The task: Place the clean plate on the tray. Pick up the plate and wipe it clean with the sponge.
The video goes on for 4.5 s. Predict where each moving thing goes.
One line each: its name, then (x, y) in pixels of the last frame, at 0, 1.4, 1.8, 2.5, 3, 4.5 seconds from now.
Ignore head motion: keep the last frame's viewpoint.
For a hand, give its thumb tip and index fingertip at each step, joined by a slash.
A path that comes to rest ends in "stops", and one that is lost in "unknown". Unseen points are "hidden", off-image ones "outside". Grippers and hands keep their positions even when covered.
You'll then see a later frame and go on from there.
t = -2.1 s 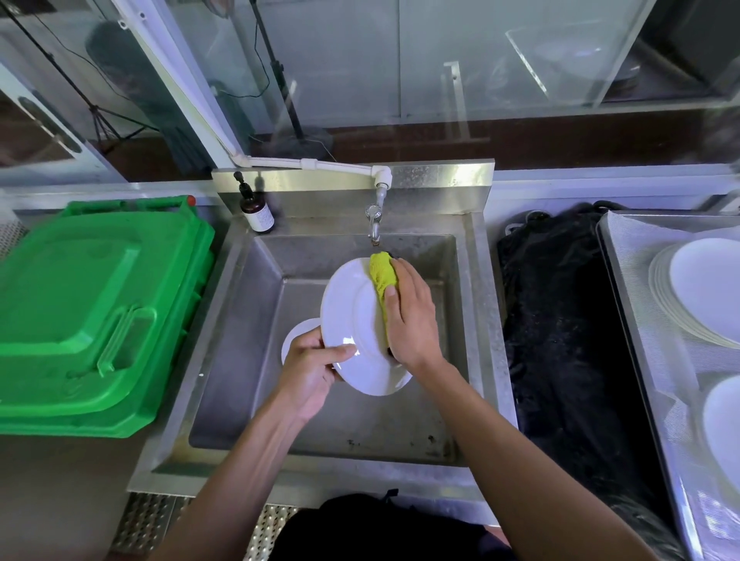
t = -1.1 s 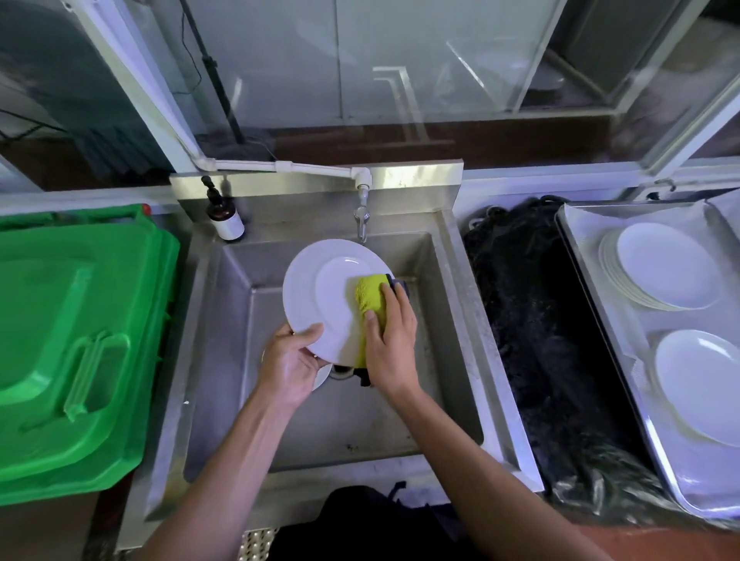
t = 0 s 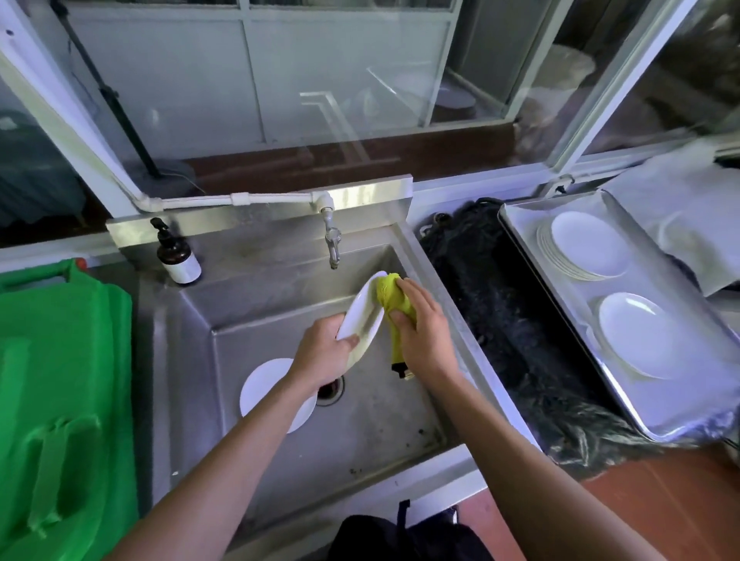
white plate: (362, 320) (617, 323) (623, 325) (615, 334) stops
yellow and gray sponge cloth: (394, 303) (728, 370) (731, 366) (716, 373) (716, 371) (305, 355)
left hand: (353, 337)/(355, 337) (638, 333)/(663, 335) (637, 347)/(669, 339) (613, 364)/(655, 349) (633, 360)/(630, 362) (267, 409)/(269, 397)
right hand: (397, 312)/(398, 279) (725, 379)/(738, 358) (728, 377)/outside (712, 379)/(725, 362) (714, 378)/(725, 360) (315, 360)/(300, 338)

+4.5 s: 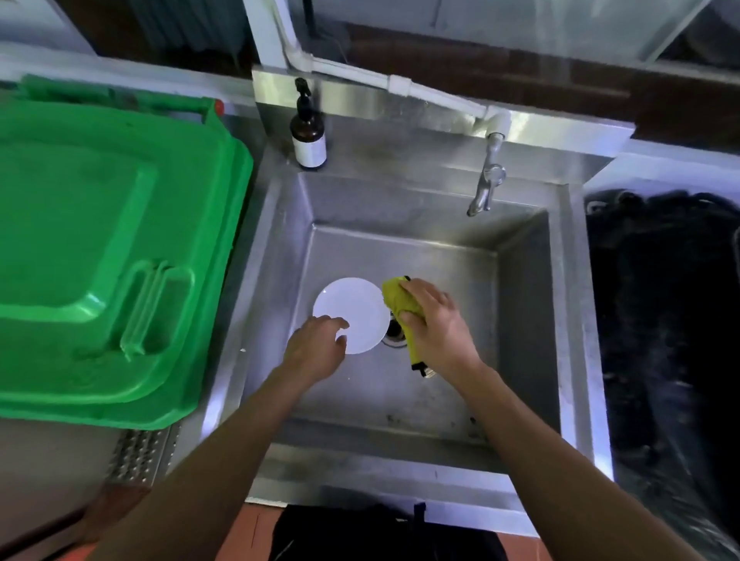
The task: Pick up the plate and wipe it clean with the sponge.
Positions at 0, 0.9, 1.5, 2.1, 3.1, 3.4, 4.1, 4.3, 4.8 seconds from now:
white plate: (351, 315) (351, 316) (355, 319) (363, 320) (450, 320) (479, 319) (463, 303) (462, 302) (476, 299)
yellow and gray sponge cloth: (401, 304) (366, 322) (370, 330) (391, 344) (425, 303) (441, 293) (490, 248) (497, 265) (487, 315)
left hand: (341, 335)/(346, 322) (325, 328)/(322, 319) (331, 333)/(327, 323) (348, 337)/(343, 319) (408, 343)/(418, 317) (430, 345)/(443, 321) (457, 353)/(457, 319) (460, 353)/(454, 315) (467, 354)/(480, 321)
right hand: (411, 316)/(404, 284) (372, 329)/(366, 309) (376, 337)/(372, 317) (395, 352)/(393, 329) (434, 330)/(425, 299) (447, 326)/(433, 286) (498, 264)/(501, 227) (505, 286)/(509, 252) (488, 340)/(489, 300)

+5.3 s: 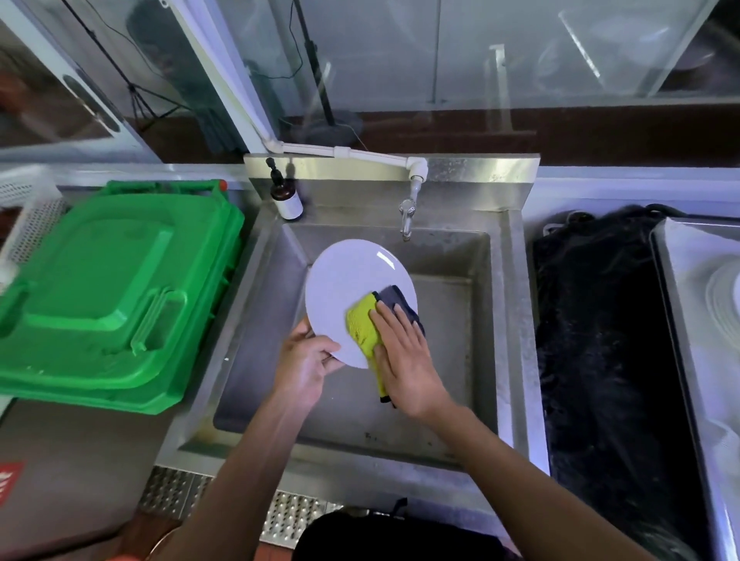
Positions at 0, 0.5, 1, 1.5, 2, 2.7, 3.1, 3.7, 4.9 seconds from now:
white plate: (360, 303) (389, 339) (412, 351) (397, 353) (385, 330) (382, 322) (371, 337) (363, 345) (380, 307)
yellow and gray sponge cloth: (372, 320) (399, 288) (359, 325) (386, 297) (405, 324) (427, 327) (421, 319) (404, 311) (448, 328)
left hand: (341, 349)/(339, 317) (355, 373)/(363, 345) (365, 381)/(369, 364) (362, 384)/(369, 359) (361, 376)/(364, 346) (346, 371)/(352, 348) (322, 359)/(339, 340) (317, 350)/(362, 321) (354, 313)/(360, 302)
right hand: (380, 343)/(377, 310) (405, 304)/(401, 272) (370, 354)/(356, 316) (390, 313)/(386, 281) (403, 343)/(414, 311) (424, 328)/(445, 297) (417, 327)/(430, 288) (408, 323)/(402, 294) (448, 345)/(449, 309)

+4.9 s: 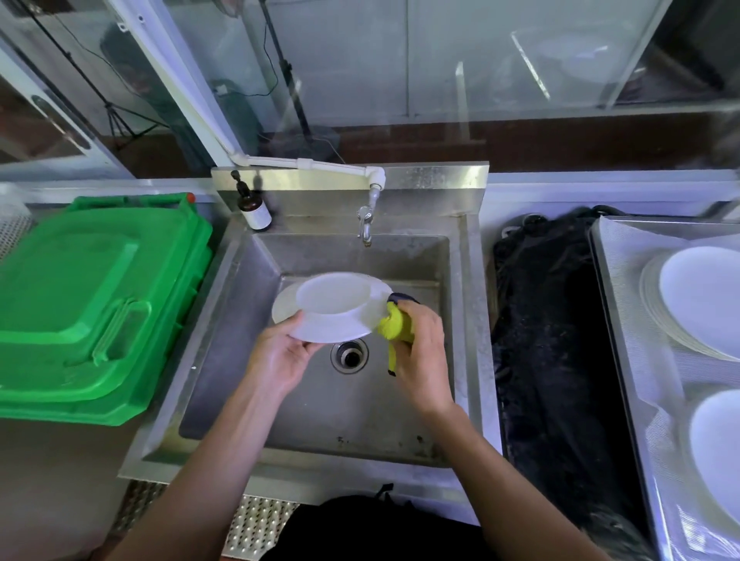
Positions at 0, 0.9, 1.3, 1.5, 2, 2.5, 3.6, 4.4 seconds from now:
white plate: (333, 307) (331, 305) (324, 304) (323, 307) (352, 332) (368, 350) (348, 324) (344, 333)
yellow and gray sponge cloth: (395, 324) (337, 316) (345, 319) (368, 315) (383, 289) (333, 292) (375, 306) (381, 317)
left hand: (307, 314)/(314, 303) (323, 318)/(330, 303) (315, 320)/(325, 306) (315, 325)/(321, 306) (331, 355)/(339, 332) (348, 365)/(352, 343) (341, 348)/(343, 330) (325, 360)/(332, 339)
right hand: (396, 340)/(394, 306) (342, 328)/(347, 298) (349, 334)/(356, 305) (374, 322)/(378, 297) (389, 290)/(383, 268) (344, 308)/(334, 277) (380, 321)/(385, 293) (384, 320)/(395, 296)

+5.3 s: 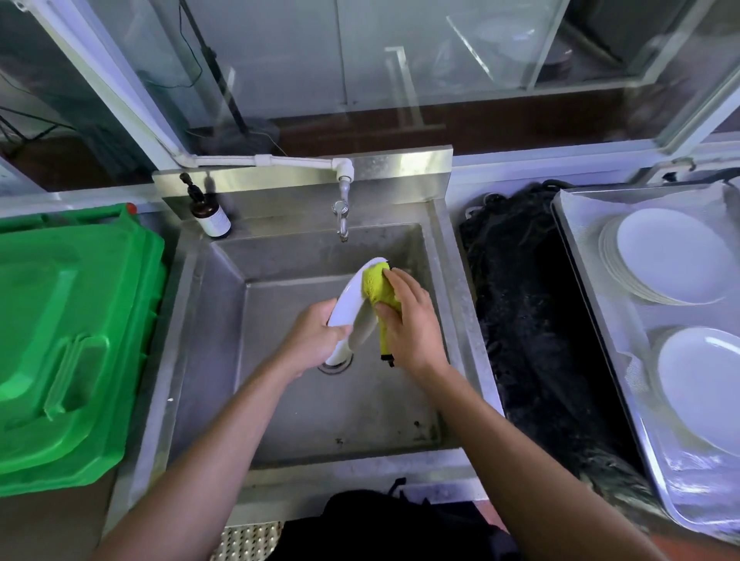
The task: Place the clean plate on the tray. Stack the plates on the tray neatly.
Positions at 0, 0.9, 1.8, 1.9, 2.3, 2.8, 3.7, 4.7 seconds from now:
white plate: (355, 310) (526, 298) outside outside (735, 393) stops
yellow and gray sponge cloth: (380, 291) (616, 369) outside outside outside outside (687, 437) (466, 366)
left hand: (346, 328)/(348, 324) (480, 309)/(543, 311) (714, 407)/outside (719, 411)/outside (674, 409)/outside (678, 412)/(731, 415) (598, 395)/(594, 387) (426, 373)/(433, 364)
right hand: (382, 305)/(388, 272) (614, 380)/(637, 350) outside outside outside outside (685, 453)/(706, 422) (462, 400)/(465, 369)

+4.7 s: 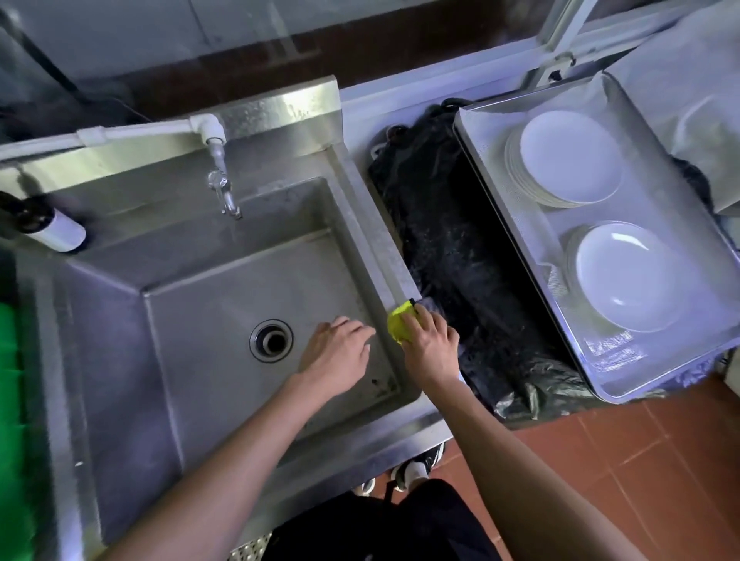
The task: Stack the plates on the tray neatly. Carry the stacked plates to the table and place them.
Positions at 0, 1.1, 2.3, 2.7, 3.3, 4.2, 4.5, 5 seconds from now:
white plate: (630, 276) (630, 276) (617, 284) (626, 288) (668, 301) outside outside outside
yellow and gray sponge cloth: (406, 318) (418, 331) (418, 331) (418, 331) (418, 331) hidden hidden hidden
stack of white plates: (624, 279) (624, 279) (619, 283) (627, 288) (671, 301) outside outside outside
left hand: (367, 341)/(372, 329) (589, 262)/(592, 240) (590, 259)/(581, 232) (600, 260)/(594, 234) (639, 268)/(620, 241) outside outside outside
right hand: (409, 354)/(405, 322) (670, 300)/(684, 276) (674, 281)/(679, 272) (682, 288)/(690, 279) (735, 295)/outside outside outside unknown

